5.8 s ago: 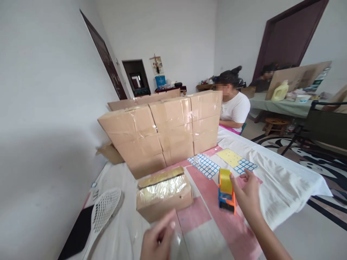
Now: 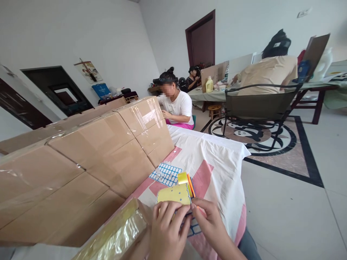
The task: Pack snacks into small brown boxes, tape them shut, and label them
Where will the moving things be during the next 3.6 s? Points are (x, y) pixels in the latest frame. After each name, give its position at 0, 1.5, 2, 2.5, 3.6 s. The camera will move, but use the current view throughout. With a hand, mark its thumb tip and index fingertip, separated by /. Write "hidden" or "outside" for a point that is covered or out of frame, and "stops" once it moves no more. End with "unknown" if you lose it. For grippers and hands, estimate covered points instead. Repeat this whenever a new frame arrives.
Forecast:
small brown taped box: (119, 235) (119, 235) (119, 235) (119, 235) (125, 251)
half-used yellow label sheet: (179, 202) (184, 206) (194, 152) (194, 158) (194, 158)
small blue-edged label: hidden (183, 224) hidden hidden (157, 229)
left hand: (188, 212)/(191, 207) (173, 223)/(182, 230) unknown
right hand: (190, 203)/(186, 214) (199, 185)/(199, 195) (206, 147)/(205, 151) (187, 188)/(183, 184) (156, 225)/(157, 229)

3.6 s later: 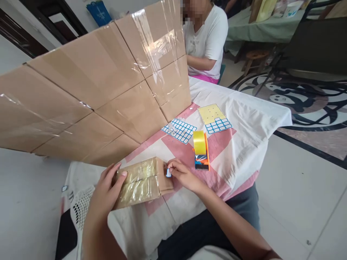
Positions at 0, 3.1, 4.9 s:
small brown taped box: (142, 182) (197, 75) (197, 79)
small blue-edged label: (169, 173) (204, 88) (205, 88)
right hand: (168, 170)/(168, 173) (196, 94)/(203, 84) (135, 207)/(137, 192)

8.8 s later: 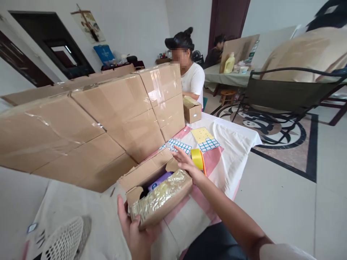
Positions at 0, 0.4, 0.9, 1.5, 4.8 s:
orange and blue tape dispenser: (198, 160) (198, 160) (198, 160) (198, 169) hidden
left hand: (136, 211)/(119, 199) (142, 213)/(145, 198) (167, 204)/(164, 186) (165, 192)/(159, 180) (209, 196)/(209, 206)
right hand: (178, 164)/(174, 147) (178, 164)/(172, 172) (200, 163)/(202, 157) (193, 168)/(193, 164) unknown

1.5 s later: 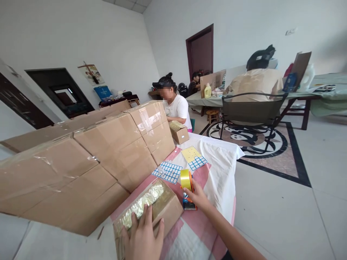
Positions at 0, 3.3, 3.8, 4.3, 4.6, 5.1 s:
orange and blue tape dispenser: (188, 189) hidden (210, 218) (199, 188) (191, 185) (190, 183)
clear tape strip: hidden hidden hidden hidden (145, 235) (134, 238)
left hand: (155, 220)/(150, 207) (196, 215)/(200, 228) unknown

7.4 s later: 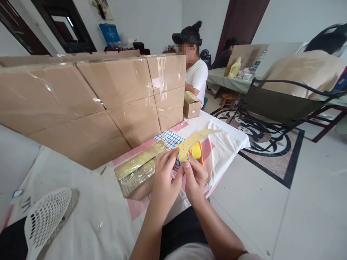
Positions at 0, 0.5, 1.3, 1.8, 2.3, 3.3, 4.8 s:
small brown taped box: (141, 170) (141, 170) (141, 170) (141, 170) (141, 170) (144, 177) (145, 171)
half-used yellow label sheet: (190, 144) (180, 154) (183, 156) (211, 130) (207, 134) stops
small blue-edged label: hidden (175, 165) (169, 178) (152, 177) (168, 179) (174, 173) (166, 170)
left hand: (182, 164)/(181, 150) (171, 168)/(177, 161) (162, 181)/(166, 179) (148, 187)/(150, 183) (167, 180)/(166, 175) (126, 178)/(132, 162) (121, 179)/(128, 161)
right hand: (186, 163)/(178, 165) (186, 171)/(178, 171) (197, 176)/(191, 179) (217, 132)/(216, 138) (184, 176)/(181, 168) (175, 173)/(172, 168) (165, 172)/(160, 161)

